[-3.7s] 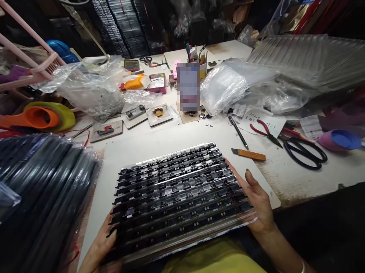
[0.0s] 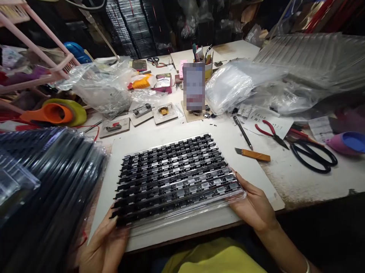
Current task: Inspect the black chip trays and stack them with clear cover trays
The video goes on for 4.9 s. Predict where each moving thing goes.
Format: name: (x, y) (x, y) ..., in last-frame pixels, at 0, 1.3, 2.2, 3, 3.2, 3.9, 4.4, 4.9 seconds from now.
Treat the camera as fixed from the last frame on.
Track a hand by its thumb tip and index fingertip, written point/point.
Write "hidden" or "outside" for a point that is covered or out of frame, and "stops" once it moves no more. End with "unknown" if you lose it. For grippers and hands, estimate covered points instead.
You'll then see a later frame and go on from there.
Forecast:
left hand: (114, 215)/(114, 194) (104, 224)/(105, 216) (108, 222)/(109, 203) (110, 222)/(112, 220) (108, 221)/(117, 218) (105, 223)/(112, 219) (105, 222)/(115, 214) (109, 222)/(114, 217)
right hand: (234, 172)/(227, 162) (241, 180)/(232, 171) (238, 185)/(225, 171) (241, 183)/(231, 171) (240, 185)/(230, 177) (240, 186)/(227, 193) (246, 187)/(228, 196) (251, 192)/(231, 201)

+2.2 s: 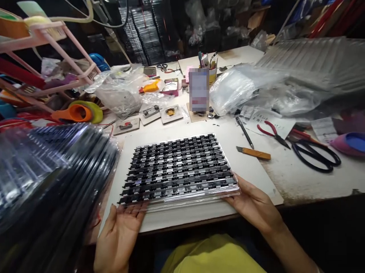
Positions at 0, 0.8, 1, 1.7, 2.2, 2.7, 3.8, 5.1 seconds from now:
tray of black chips: (178, 168) (179, 165) (180, 165) (181, 165) (172, 166) (176, 166) (168, 189) (178, 177)
left hand: (120, 206)/(121, 189) (121, 206)/(124, 202) (120, 205)/(128, 201) (118, 205)/(124, 201) (117, 205)/(127, 198) (120, 205)/(126, 200) (131, 191)/(126, 175) (115, 190)/(117, 178)
right hand: (236, 177)/(225, 165) (239, 176)/(230, 165) (238, 178)/(229, 170) (238, 177)/(225, 184) (242, 178)/(226, 186) (246, 181)/(229, 190) (213, 214)/(200, 202) (221, 161)/(219, 154)

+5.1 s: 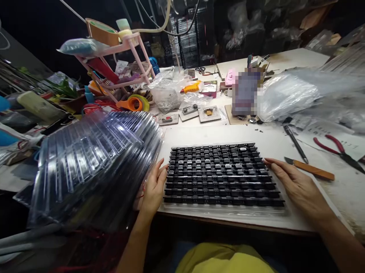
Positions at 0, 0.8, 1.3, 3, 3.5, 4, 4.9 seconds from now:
clear ribbed cover tray: (84, 155) (84, 155) (84, 155) (84, 155) (84, 155) (64, 184) (224, 176)
left hand: (165, 169)/(163, 160) (166, 151)/(166, 144) (159, 151)/(161, 142) unknown
right hand: (271, 166)/(264, 159) (272, 163)/(264, 154) (288, 163)/(276, 152) (281, 175)/(276, 162) (286, 174)/(280, 162) unknown

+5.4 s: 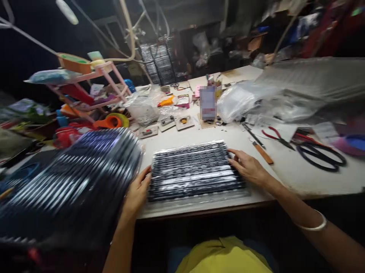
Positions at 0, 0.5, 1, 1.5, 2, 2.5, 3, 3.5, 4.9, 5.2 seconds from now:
left hand: (151, 175)/(151, 167) (149, 177)/(150, 168) (156, 174)/(156, 162) (155, 173)/(156, 162) (171, 165)/(168, 153) (157, 169)/(158, 158) (153, 170)/(153, 161) (162, 181)/(170, 173) (161, 168)/(159, 155) (150, 175)/(159, 166)
right hand: (230, 159)/(226, 151) (226, 161)/(222, 150) (212, 171)/(205, 158) (213, 173)/(204, 160) (191, 183)/(184, 163) (192, 184)/(183, 167) (193, 185)/(182, 172) (193, 185)/(184, 169) (191, 174)/(186, 156) (191, 175)/(187, 157)

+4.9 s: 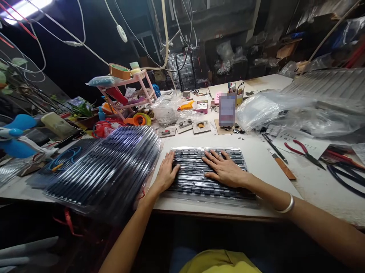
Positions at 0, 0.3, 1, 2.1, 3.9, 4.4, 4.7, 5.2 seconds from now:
tray of black chips: (209, 173) (209, 173) (209, 173) (204, 172) outside outside outside outside
clear ribbed cover tray: (209, 170) (208, 169) (209, 170) (203, 169) outside outside outside outside
left hand: (177, 165)/(176, 153) (167, 169)/(175, 162) (176, 169)/(180, 163) (171, 163)/(171, 157) outside/(322, 262) outside outside (320, 243)/(312, 239)
right hand: (205, 175)/(201, 157) (205, 175)/(202, 158) (205, 175)/(202, 158) (229, 165)/(226, 155) unknown

